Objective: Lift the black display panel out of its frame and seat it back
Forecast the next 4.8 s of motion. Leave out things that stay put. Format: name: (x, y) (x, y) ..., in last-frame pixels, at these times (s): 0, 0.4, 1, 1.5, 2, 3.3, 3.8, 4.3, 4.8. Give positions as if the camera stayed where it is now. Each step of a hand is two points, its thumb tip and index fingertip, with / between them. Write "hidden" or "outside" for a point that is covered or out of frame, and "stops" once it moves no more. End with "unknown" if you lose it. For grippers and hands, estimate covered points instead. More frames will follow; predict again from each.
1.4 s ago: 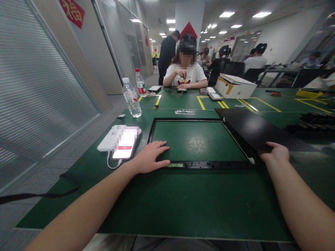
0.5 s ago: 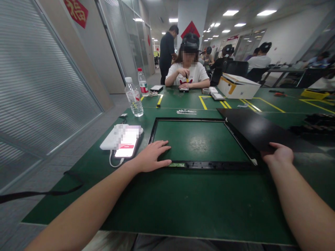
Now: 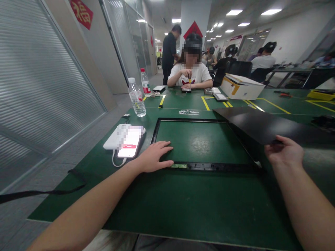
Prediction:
black display panel: (262, 124) (245, 123) (205, 138) (206, 136) (201, 134) stops
right hand: (274, 138)/(282, 137) (275, 139)/(280, 132) (261, 141)/(265, 138) (263, 140)/(268, 139) (254, 141)/(253, 138) (245, 140)/(245, 131) (244, 142)/(243, 133) stops

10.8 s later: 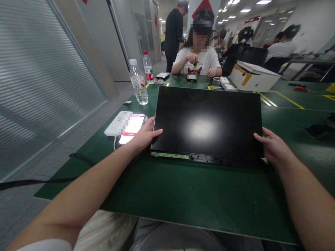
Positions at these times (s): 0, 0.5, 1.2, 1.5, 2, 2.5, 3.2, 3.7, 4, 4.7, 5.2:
black display panel: (208, 122) (208, 122) (208, 122) (208, 122) (208, 122) (207, 122) (206, 123) (207, 123) (204, 124) (198, 129) (199, 129)
right hand: (250, 135)/(250, 127) (250, 135)/(251, 127) (250, 135)/(250, 128) (249, 135)/(250, 127) (249, 135)/(251, 127) (249, 135)/(250, 128) (250, 138)/(248, 127) (254, 141)/(253, 129) (255, 140)/(259, 125) (252, 138)/(254, 131) (254, 138)/(256, 133)

